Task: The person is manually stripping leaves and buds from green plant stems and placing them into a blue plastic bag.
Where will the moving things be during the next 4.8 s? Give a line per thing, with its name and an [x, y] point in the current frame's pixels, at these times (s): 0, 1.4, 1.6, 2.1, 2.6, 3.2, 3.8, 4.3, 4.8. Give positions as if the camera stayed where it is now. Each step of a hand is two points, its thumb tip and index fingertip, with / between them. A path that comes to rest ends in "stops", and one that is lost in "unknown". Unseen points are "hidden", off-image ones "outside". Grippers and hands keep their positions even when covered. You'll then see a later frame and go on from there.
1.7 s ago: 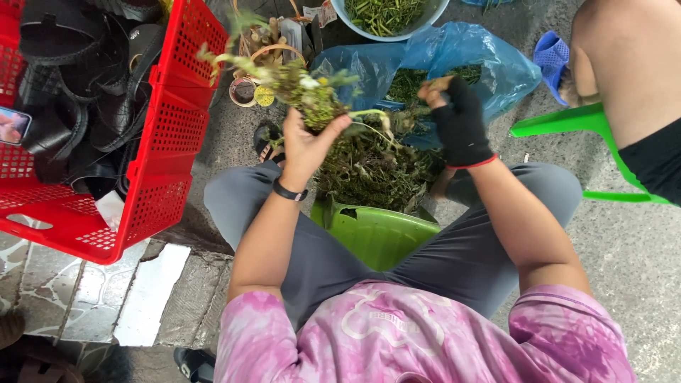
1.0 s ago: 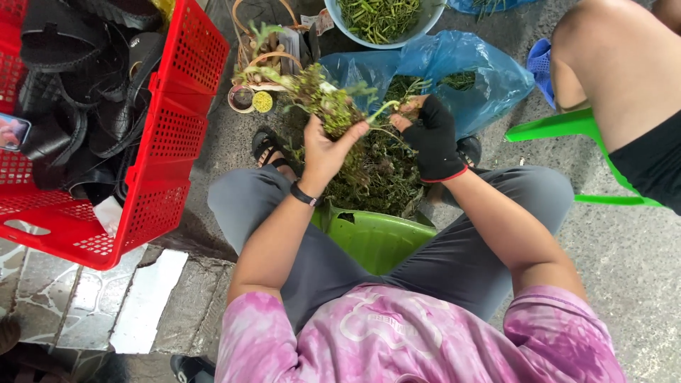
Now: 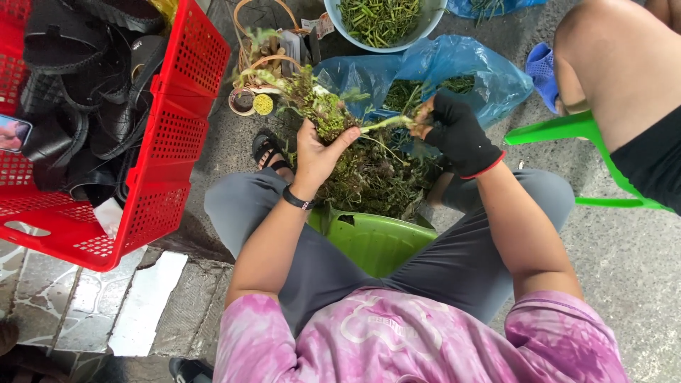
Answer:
leafy green plant stem bunch: [319, 104] [296, 102] [293, 101] [333, 90] [342, 74] [331, 81] [330, 87] [304, 97] [318, 98]
left hand: [359, 130]/[340, 112] [335, 123]/[313, 102] [333, 123]/[311, 102] [355, 122]/[326, 130] [355, 122]/[329, 126] [349, 122]/[319, 128] [348, 122]/[321, 128] [340, 118]/[326, 108] [347, 126]/[317, 126]
right hand: [410, 124]/[415, 113] [392, 135]/[393, 124] [396, 132]/[394, 124] [396, 134]/[398, 121] [398, 129]/[397, 129] [409, 136]/[406, 136] [395, 149]/[389, 137] [398, 143]/[393, 136] [395, 126]/[383, 123]

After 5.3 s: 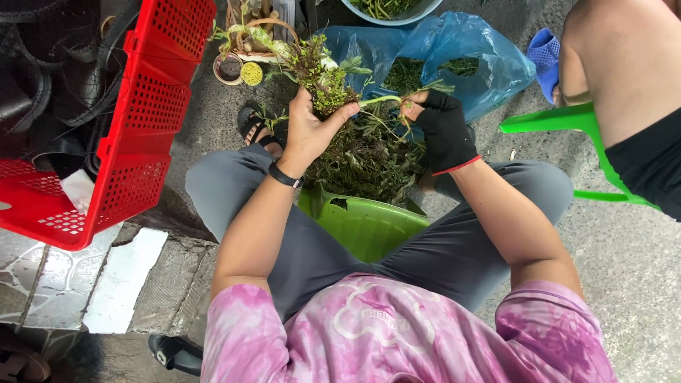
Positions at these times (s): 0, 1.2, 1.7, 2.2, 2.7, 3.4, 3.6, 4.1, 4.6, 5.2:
leafy green plant stem bunch: [321, 77] [338, 62] [327, 59] [321, 54] [319, 55] [272, 59] [275, 68] [334, 87] [306, 74] [316, 75]
left hand: [341, 116]/[324, 96] [356, 107]/[325, 109] [353, 103]/[319, 105] [347, 99]/[322, 98] [343, 96]/[320, 84] [314, 86]/[301, 78] [328, 92]/[300, 69] [367, 122]/[344, 100] [357, 102]/[327, 83] [354, 103]/[320, 80]
right hand: [403, 105]/[407, 97] [411, 95]/[415, 110] [409, 109]/[408, 111] [406, 117]/[397, 108] [403, 120]/[411, 130] [408, 131]/[412, 104] [431, 102]/[435, 87] [395, 120]/[399, 111] [400, 123]/[411, 111] [398, 109]/[396, 96]

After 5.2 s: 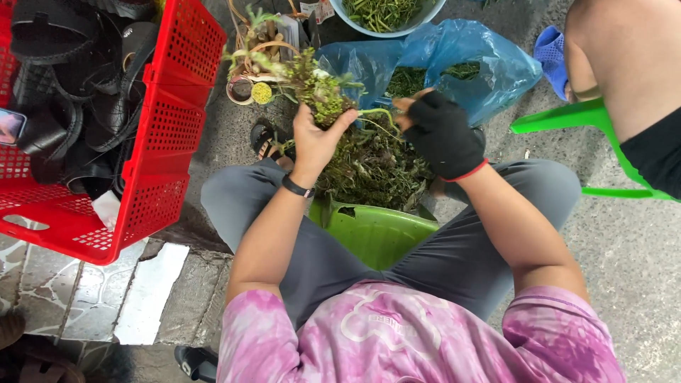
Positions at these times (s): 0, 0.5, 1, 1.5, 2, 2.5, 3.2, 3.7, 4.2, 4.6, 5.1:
leafy green plant stem bunch: [317, 90] [333, 86] [350, 88] [391, 152] [375, 119] [381, 132] [378, 139] [357, 125] [335, 113] [323, 111] [359, 123]
left hand: [355, 114]/[322, 95] [372, 118]/[347, 106] [373, 130]/[348, 123] [405, 187]/[376, 175] [380, 129]/[369, 119] [384, 135]/[372, 135] [375, 146]/[369, 140] [350, 131]/[348, 130] [339, 111]/[335, 115] [329, 113]/[323, 104] [375, 130]/[367, 124]
right hand: [397, 117]/[394, 105] [398, 101]/[395, 94] outside [394, 139]/[398, 130] [401, 110]/[405, 111] [392, 141]/[400, 133] [399, 145]/[404, 133] [406, 123]/[406, 114] [428, 108]/[430, 98] [458, 101]/[453, 83] [427, 112]/[425, 112]

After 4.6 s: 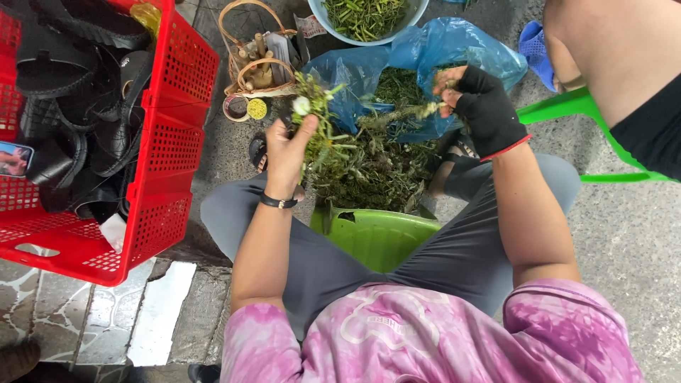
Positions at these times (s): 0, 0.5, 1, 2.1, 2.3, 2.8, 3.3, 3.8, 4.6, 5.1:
leafy green plant stem bunch: [313, 119] [348, 127] [367, 123] [366, 137] [347, 141] [354, 147] [350, 144] [348, 146] [357, 151] [353, 150]
left hand: [318, 120]/[312, 113] [364, 133]/[356, 128] [381, 146]/[356, 150] [374, 163]/[374, 147] [376, 144]/[352, 145] [375, 157]/[351, 157] [373, 157]/[345, 152] [368, 160]/[352, 144] [374, 170]/[366, 146] [381, 165]/[355, 137]
right hand: [441, 99]/[435, 82] [414, 113]/[412, 112] [399, 134]/[401, 128] [419, 121]/[421, 114] [393, 144]/[398, 131] [381, 152]/[384, 148] [382, 152]/[380, 148] [390, 149]/[391, 144] [384, 160]/[386, 149] [388, 149]/[390, 139]

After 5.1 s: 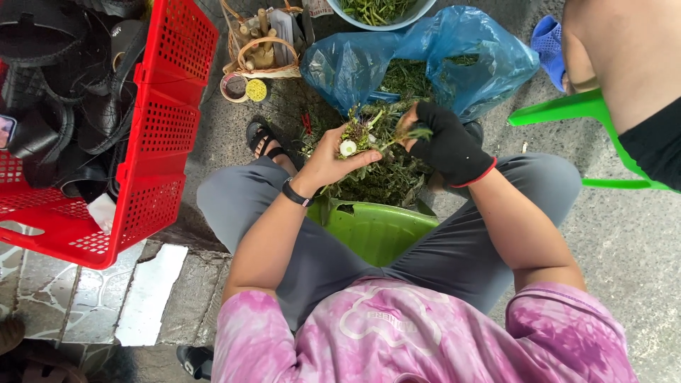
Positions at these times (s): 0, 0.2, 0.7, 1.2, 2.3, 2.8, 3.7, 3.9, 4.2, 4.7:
leafy green plant stem bunch: [360, 136] [360, 135] [358, 131] [331, 121] [362, 129] [351, 130] [352, 124] [351, 126] [352, 126] [343, 125]
left hand: [389, 155]/[362, 123] [382, 156]/[372, 135] [379, 150]/[360, 131] [368, 105]/[321, 115] [382, 142]/[375, 128] [386, 137]/[343, 127] [377, 138]/[341, 133] [377, 134]/[360, 144] [378, 132]/[366, 138] [370, 139]/[369, 111]
right hand: [397, 138]/[399, 127] [395, 145]/[396, 132] [388, 148]/[387, 138] [394, 140]/[392, 134] [390, 136]/[391, 112] [415, 100]/[409, 95] [374, 140]/[379, 130] [376, 146]/[378, 143] [377, 152]/[378, 137] [433, 9]/outside

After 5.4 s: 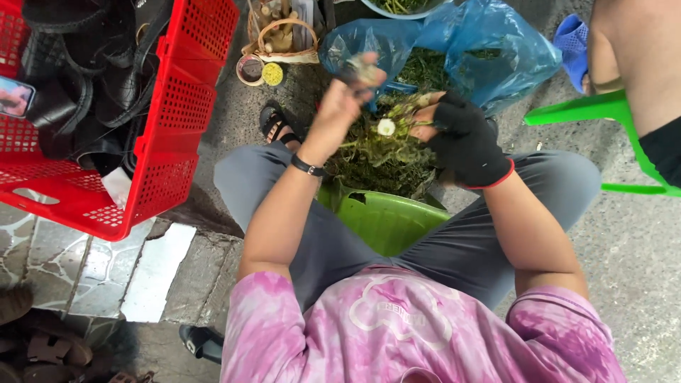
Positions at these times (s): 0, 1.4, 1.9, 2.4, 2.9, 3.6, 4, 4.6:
leafy green plant stem bunch: [389, 128] [368, 63] [377, 58] [359, 46] [379, 47] [407, 49] [412, 51] [379, 37]
left hand: [359, 95]/[374, 64] [370, 91]/[367, 102] [373, 94]/[378, 89] [366, 85]/[353, 108] [377, 88]/[358, 103] [395, 90]/[387, 85] [397, 90]/[387, 64] [375, 80]/[363, 71]
right hand: [415, 129]/[416, 117] [424, 131]/[423, 123] [422, 122]/[421, 113] [429, 120]/[442, 125] [439, 125]/[431, 111] [438, 123]/[425, 108] [443, 115]/[428, 102] [501, 64]/[505, 59]

